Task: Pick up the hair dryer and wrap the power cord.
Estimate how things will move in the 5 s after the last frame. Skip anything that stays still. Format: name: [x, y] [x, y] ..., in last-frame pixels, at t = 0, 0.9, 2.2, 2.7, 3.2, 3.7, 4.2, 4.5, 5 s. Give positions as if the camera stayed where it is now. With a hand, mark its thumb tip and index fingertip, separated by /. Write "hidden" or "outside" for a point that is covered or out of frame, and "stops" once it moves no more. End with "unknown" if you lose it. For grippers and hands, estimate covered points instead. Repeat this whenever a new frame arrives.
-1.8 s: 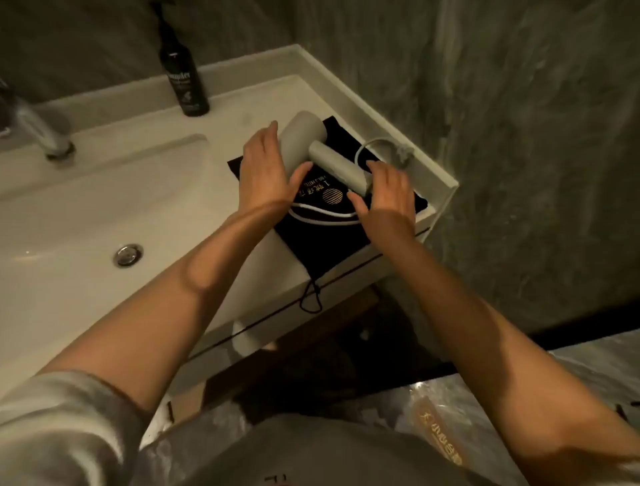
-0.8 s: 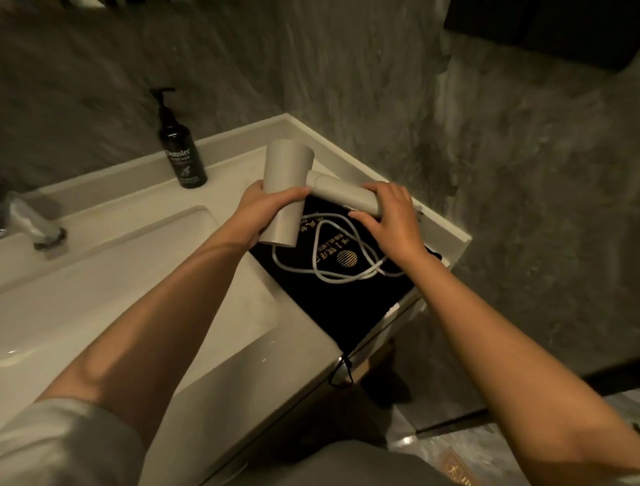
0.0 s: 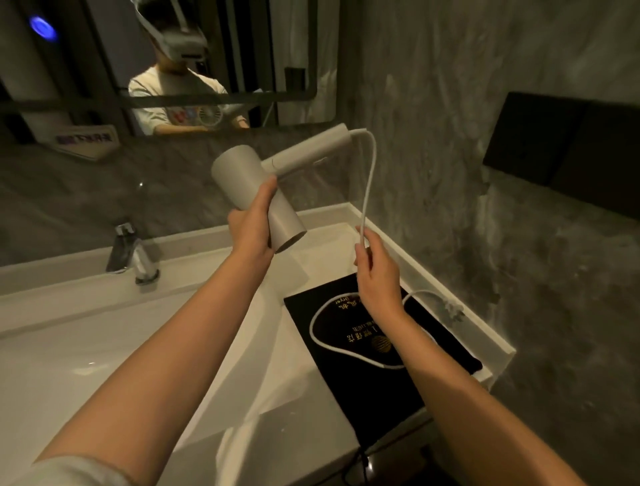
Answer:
white hair dryer with cord: [268, 172] [282, 169] [281, 159] [284, 149] [263, 133] [280, 162] [288, 116] [276, 144] [311, 156]
left hand: [273, 181]/[255, 203] [276, 184]/[267, 166] [268, 167]/[246, 116] [277, 166]/[274, 147] [260, 143]/[209, 114] [272, 177]/[252, 130] [284, 126]/[252, 105] [279, 158]/[234, 117] [301, 169]/[296, 137]
right hand: [359, 243]/[356, 227] [333, 147]/[328, 141] [332, 137]/[333, 139] [316, 142]/[317, 157] [327, 189]/[323, 196] [347, 89]/[339, 87] [302, 166]/[296, 184] [333, 161]/[329, 168] [357, 139]/[347, 150]

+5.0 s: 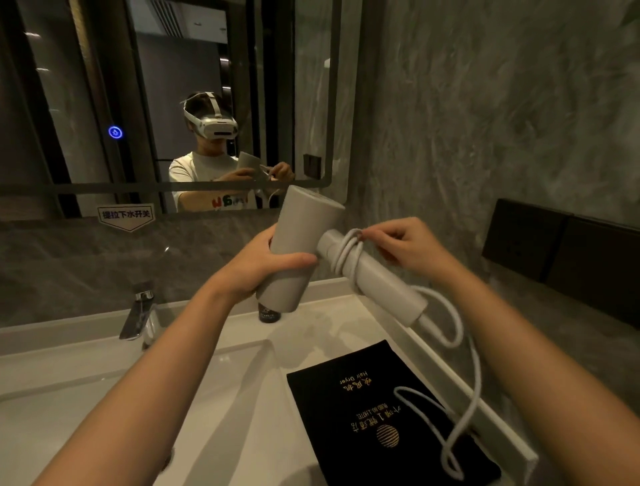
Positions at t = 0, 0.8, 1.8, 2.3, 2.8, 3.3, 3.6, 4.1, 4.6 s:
white hair dryer with cord: [324, 246] [318, 242] [324, 217] [330, 234] [321, 208] [319, 202] [322, 225] [321, 213] [309, 221]
left hand: [315, 260]/[312, 229] [315, 253]/[288, 215] [323, 227]/[295, 219] [325, 244]/[304, 208] [320, 226]/[309, 213] [316, 213]/[278, 183] [317, 240]/[293, 202] [318, 231]/[310, 217] [308, 231]/[278, 208]
right hand: [365, 231]/[356, 241] [378, 213]/[373, 215] [365, 269]/[360, 267] [382, 217]/[379, 216] [393, 232]/[391, 238] [369, 239]/[369, 248] [398, 206]/[393, 207] [393, 240]/[387, 248] [390, 239]/[387, 248]

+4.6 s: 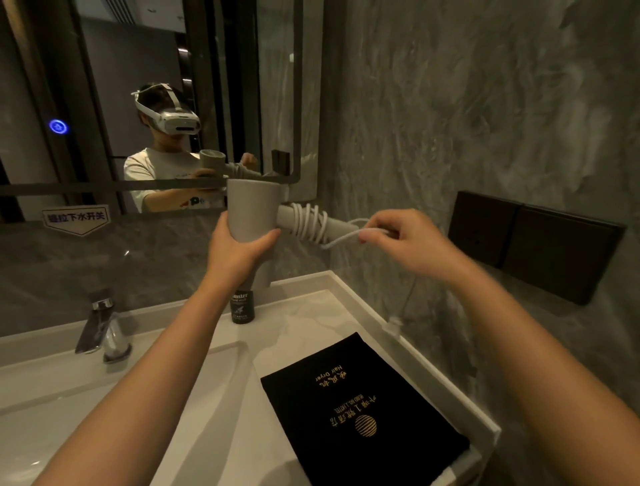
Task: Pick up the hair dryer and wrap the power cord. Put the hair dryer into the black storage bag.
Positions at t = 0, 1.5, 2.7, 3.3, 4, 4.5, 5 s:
white hair dryer with cord: [278, 217] [290, 251] [360, 383] [355, 380] stops
left hand: [277, 229]/[245, 205] [284, 265]/[275, 245] [378, 345]/[360, 292] [361, 343]/[361, 320] [360, 339]/[357, 305] [351, 303]/[359, 302] [345, 305]/[350, 291]
right hand: [359, 233]/[357, 242] [368, 247]/[363, 246] [357, 331]/[368, 321] [387, 332]/[379, 322] [369, 320]/[363, 303] [350, 310]/[345, 293] [351, 313]/[350, 291]

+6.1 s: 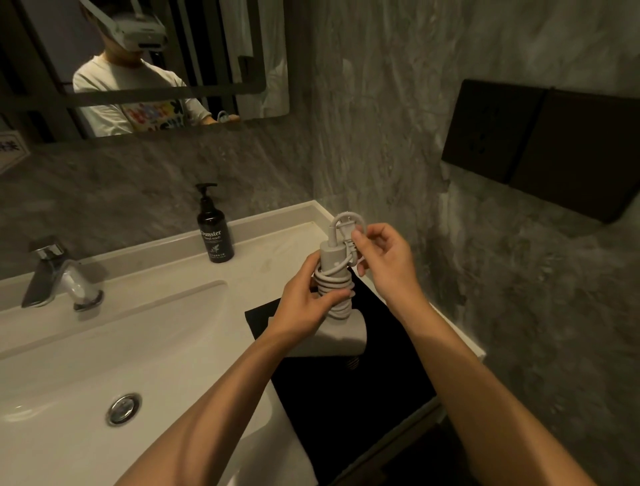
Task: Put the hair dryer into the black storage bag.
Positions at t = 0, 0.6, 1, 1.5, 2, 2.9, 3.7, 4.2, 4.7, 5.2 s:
white hair dryer with cord: [337, 317] [335, 309] [329, 320] [323, 314] [314, 325] [324, 273] [366, 364] [426, 413] [433, 451] outside
black drawstring storage bag: [347, 369] [347, 369] [347, 369] [347, 369] [347, 369] [347, 369] [347, 369] [332, 351] [336, 354] [347, 362]
left hand: [351, 289]/[338, 249] [351, 282]/[341, 243] [341, 297]/[340, 255] [336, 287]/[333, 244] [340, 300]/[348, 271] [338, 270]/[358, 292] [373, 369]/[390, 378] [369, 457]/[354, 410] [335, 396]/[334, 384] [326, 391]/[321, 374]
right hand: [354, 233]/[362, 236] [355, 224]/[364, 220] [360, 238]/[361, 225] [373, 217]/[370, 222] [342, 251]/[346, 255] [391, 281]/[394, 280] [373, 401]/[368, 399] [440, 455]/[432, 448] outside outside

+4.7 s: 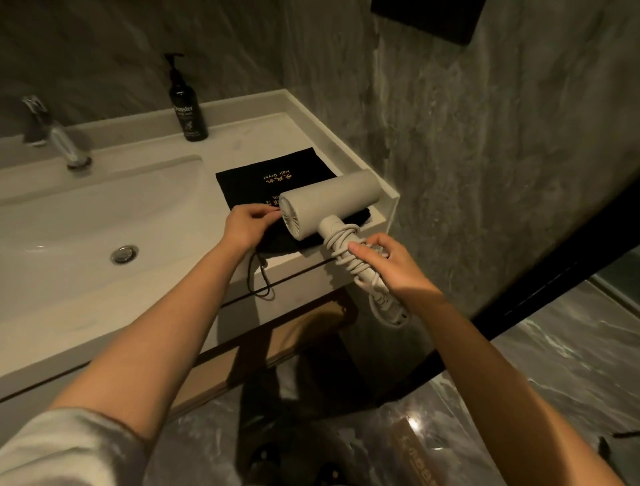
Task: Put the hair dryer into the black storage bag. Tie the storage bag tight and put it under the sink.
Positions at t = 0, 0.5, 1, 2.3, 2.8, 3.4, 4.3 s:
white hair dryer with cord: [331, 222] [289, 258] [293, 230] [301, 234] [303, 243] [307, 225] hidden
black drawstring storage bag: [285, 195] [291, 196] [282, 197] [281, 194] [283, 199] [287, 191] [267, 119]
left hand: [278, 213]/[279, 209] [267, 200]/[266, 194] [267, 201]/[271, 197] [266, 217]/[270, 215] [265, 250]/[240, 227] [277, 218]/[290, 213] [189, 56]/[184, 65]
right hand: [351, 245]/[357, 251] [321, 265]/[325, 275] [300, 244]/[312, 251] [291, 245]/[305, 224] [321, 241]/[341, 231] [340, 210]/[339, 212] [331, 56]/[327, 63]

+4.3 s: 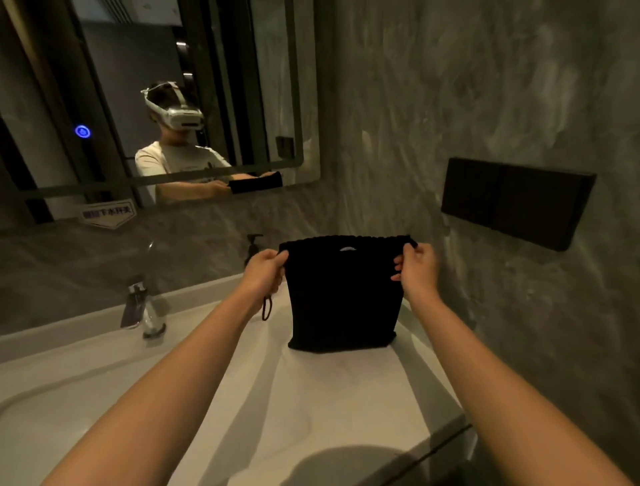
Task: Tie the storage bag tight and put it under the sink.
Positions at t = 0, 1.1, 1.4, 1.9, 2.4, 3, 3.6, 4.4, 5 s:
black drawstring storage bag: [344, 294] [336, 306] [342, 311] [342, 308] [342, 309] [345, 316] [353, 332] [367, 388] [361, 450]
left hand: [285, 253]/[282, 262] [207, 229]/[216, 249] [202, 243]/[210, 263] [330, 263]/[327, 243] [315, 257]/[316, 258] [318, 273]/[323, 278] [327, 317]/[335, 321] [367, 447]/[368, 458] outside
right hand: [408, 244]/[403, 248] [309, 249]/[310, 249] [327, 258]/[326, 257] [328, 255]/[326, 259] [320, 265]/[323, 262] [327, 274]/[329, 270] [382, 299]/[373, 326] [357, 416]/[365, 414] outside/[362, 469]

